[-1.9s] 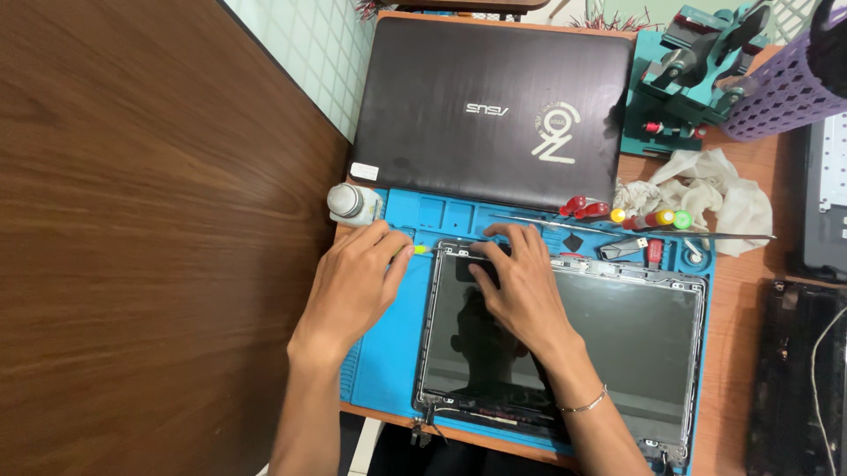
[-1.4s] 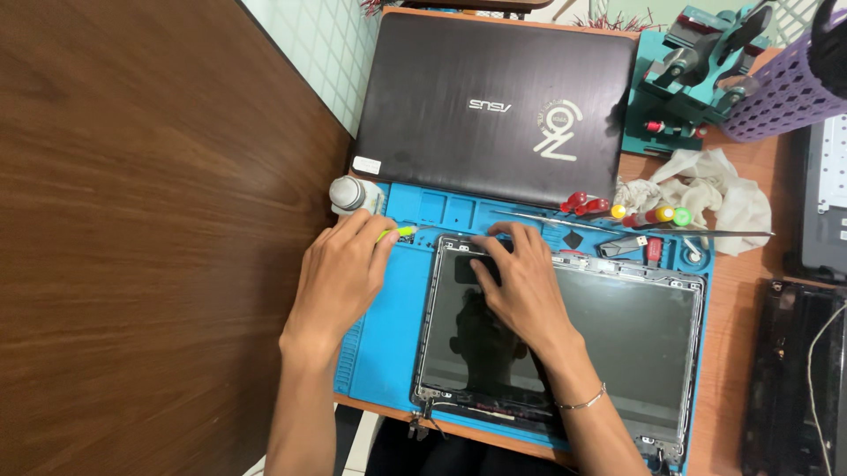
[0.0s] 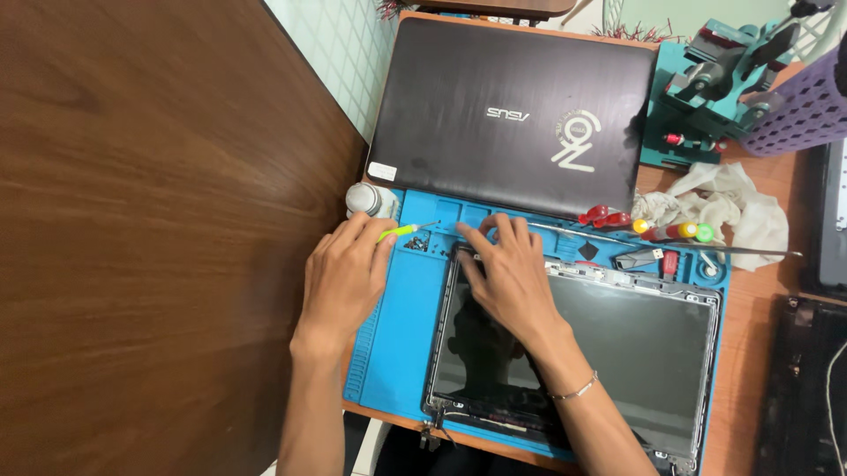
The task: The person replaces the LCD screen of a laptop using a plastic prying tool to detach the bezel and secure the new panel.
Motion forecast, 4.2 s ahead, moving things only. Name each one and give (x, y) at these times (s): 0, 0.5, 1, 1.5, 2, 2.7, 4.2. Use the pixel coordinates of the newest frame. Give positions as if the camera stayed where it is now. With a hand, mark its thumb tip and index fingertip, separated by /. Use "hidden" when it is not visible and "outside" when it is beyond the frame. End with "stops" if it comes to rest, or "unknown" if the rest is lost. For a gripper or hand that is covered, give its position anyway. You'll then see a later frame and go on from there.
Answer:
lime green screwdriver: (405, 230) (401, 221) (408, 221) (412, 222) (406, 225) (431, 253) hidden
left hand: (393, 237)/(393, 230) (391, 226)/(389, 219) (396, 226)/(397, 221) (399, 226)/(400, 219) (394, 231)/(395, 222) (423, 250)/(419, 247) (463, 234)/(450, 236)
right hand: (463, 258)/(461, 226) (456, 250)/(442, 221) (453, 248)/(443, 205) (453, 237)/(453, 212) (450, 229)/(447, 220) (479, 271)/(486, 247) (474, 289)/(488, 259)

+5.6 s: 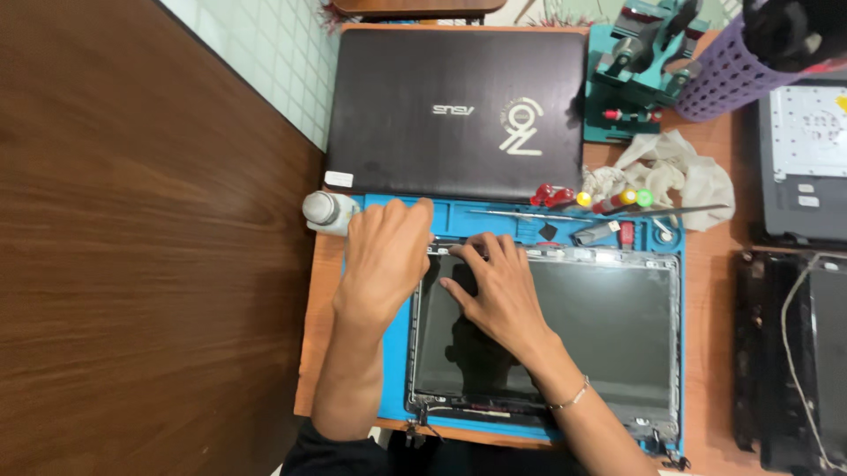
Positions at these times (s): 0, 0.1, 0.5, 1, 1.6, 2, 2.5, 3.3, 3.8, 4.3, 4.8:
left hand: (428, 227)/(424, 220) (431, 227)/(417, 227) (419, 237)/(422, 227) (406, 246)/(412, 232) (429, 255)/(427, 236) (442, 233)/(423, 228) (425, 234)/(432, 209) (425, 233)/(426, 227) (419, 241)/(428, 226) (418, 235)/(427, 219) (419, 239)/(428, 213)

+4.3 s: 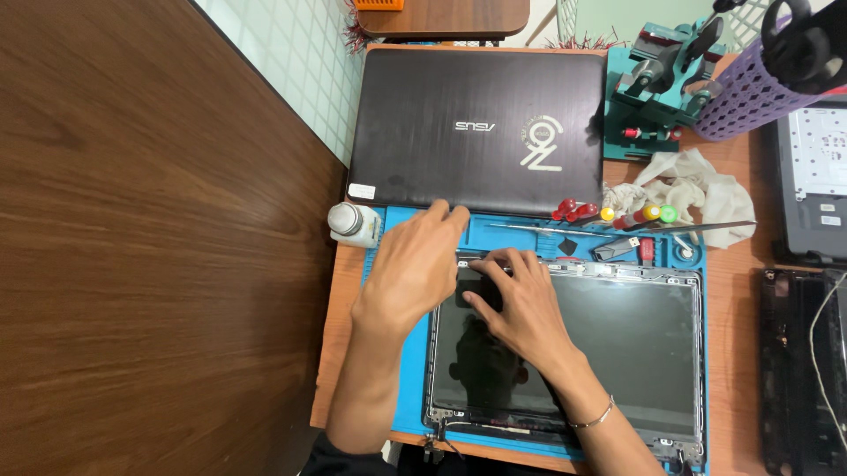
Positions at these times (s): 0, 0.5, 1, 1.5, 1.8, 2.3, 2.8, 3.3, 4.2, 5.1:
lime green screwdriver: hidden hidden hidden hidden hidden hidden hidden (409, 234) (401, 241) (431, 293)
left hand: (441, 246)/(451, 230) (443, 249)/(453, 224) (438, 250)/(448, 226) (443, 241)/(445, 221) (439, 246)/(439, 233) (442, 253)/(434, 239) (427, 247)/(409, 240) (393, 233)/(396, 225) (392, 232)/(390, 226) (418, 297)/(419, 304)
right hand: (467, 299)/(473, 267) (467, 297)/(473, 265) (467, 299)/(475, 265) (468, 298)/(474, 265) (468, 297)/(476, 266) (467, 299)/(475, 267) (469, 291)/(475, 258) (444, 274)/(450, 232) (435, 272)/(436, 231) (685, 348)/(728, 319)

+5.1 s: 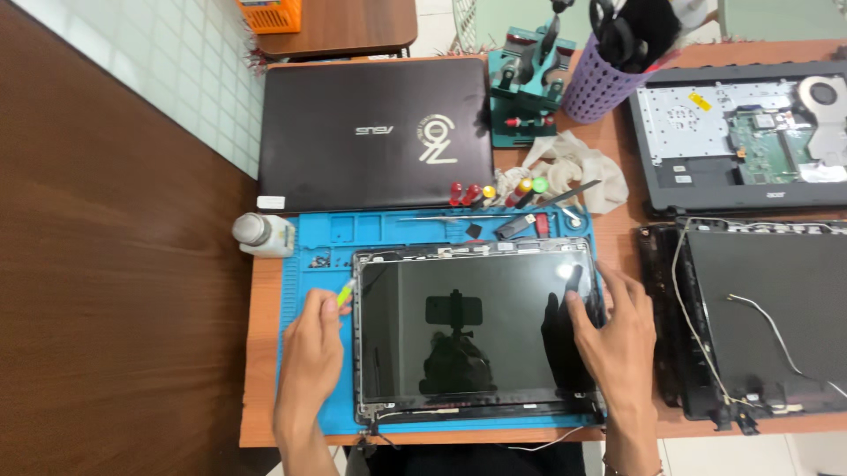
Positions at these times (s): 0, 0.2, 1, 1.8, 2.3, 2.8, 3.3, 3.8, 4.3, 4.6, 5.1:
lime green screwdriver: (344, 295) (340, 310) (325, 303) (332, 328) (338, 406) (352, 402) hidden hidden hidden hidden hidden
laptop LCD screen assembly: (476, 331) (474, 332) (481, 315) (465, 302) stops
left hand: (330, 299)/(336, 308) (328, 313)/(340, 319) (311, 305)/(342, 302) (323, 329)/(330, 340) (349, 403)/(333, 408) (361, 401)/(349, 403) (372, 390)/(362, 398) (368, 397)/(373, 390) (366, 407)/(374, 395) (387, 379)/(370, 389) (383, 380)/(364, 388)
right hand: (571, 296)/(598, 263) (574, 303)/(604, 273) (595, 290)/(616, 262) (494, 312)/(502, 272) (401, 393)/(393, 366) (402, 390)/(397, 371) stops

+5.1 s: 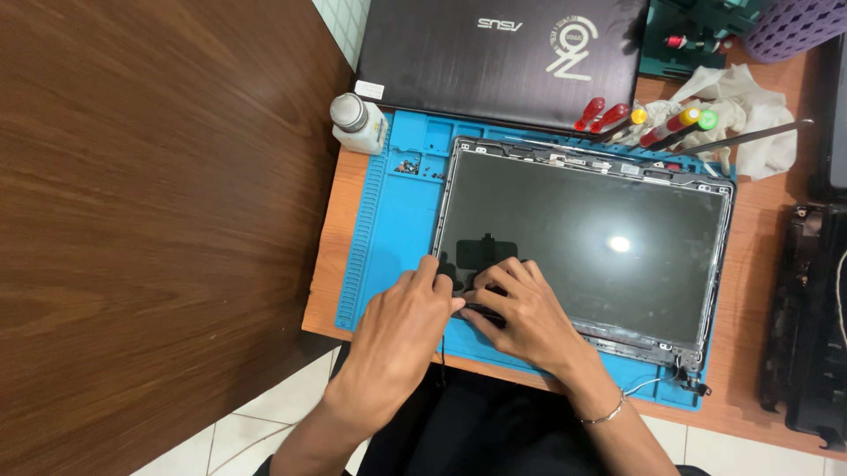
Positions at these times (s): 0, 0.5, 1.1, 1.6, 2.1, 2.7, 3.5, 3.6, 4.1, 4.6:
lime green screwdriver: hidden hidden hidden hidden hidden hidden hidden hidden (417, 287) (397, 196)
left hand: (456, 301)/(435, 302) (458, 307)/(440, 300) (434, 324)/(442, 310) (434, 318)/(439, 307) (421, 313)/(428, 305) (442, 305)/(431, 307) (451, 306)/(428, 318) (454, 304)/(427, 317) (418, 294)/(401, 290) (389, 210)/(386, 200)
right hand: (468, 315)/(469, 301) (468, 316)/(469, 302) (469, 315)/(468, 302) (469, 317)/(467, 302) (470, 315)/(470, 300) (470, 314)/(470, 301) (470, 314)/(470, 301) (470, 314)/(471, 302) (470, 300)/(470, 286) (472, 222)/(475, 183)

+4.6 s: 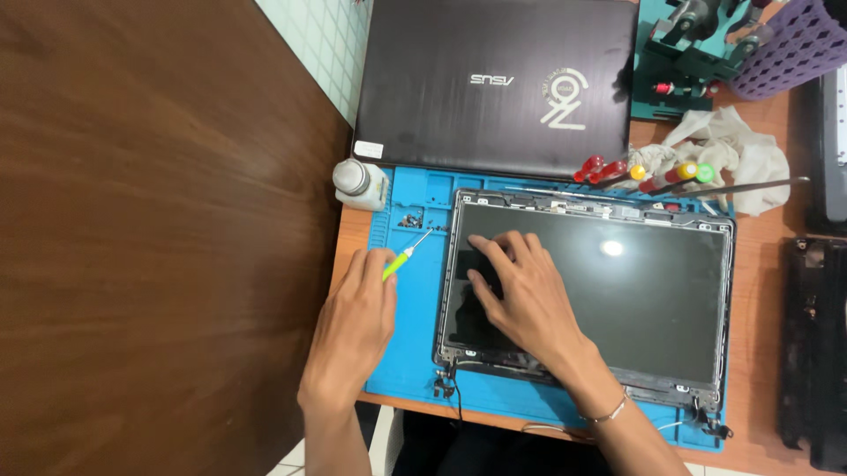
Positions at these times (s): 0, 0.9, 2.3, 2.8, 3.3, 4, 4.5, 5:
lime green screwdriver: (398, 262) (406, 235) (441, 269) (434, 268) (428, 258) (437, 303) (443, 363) hidden
left hand: (392, 277)/(388, 266) (399, 252)/(396, 234) (440, 278)/(435, 270) (436, 275)/(437, 269) (431, 270)/(431, 262) (424, 317)/(425, 300) (447, 369)/(428, 372) (453, 365)/(435, 374)
right hand: (475, 277)/(474, 239) (444, 232)/(443, 203) (686, 300)/(754, 270) (713, 310)/(770, 279) (717, 305)/(768, 275) (533, 327)/(533, 292) (470, 368)/(472, 338) (473, 363)/(469, 336)

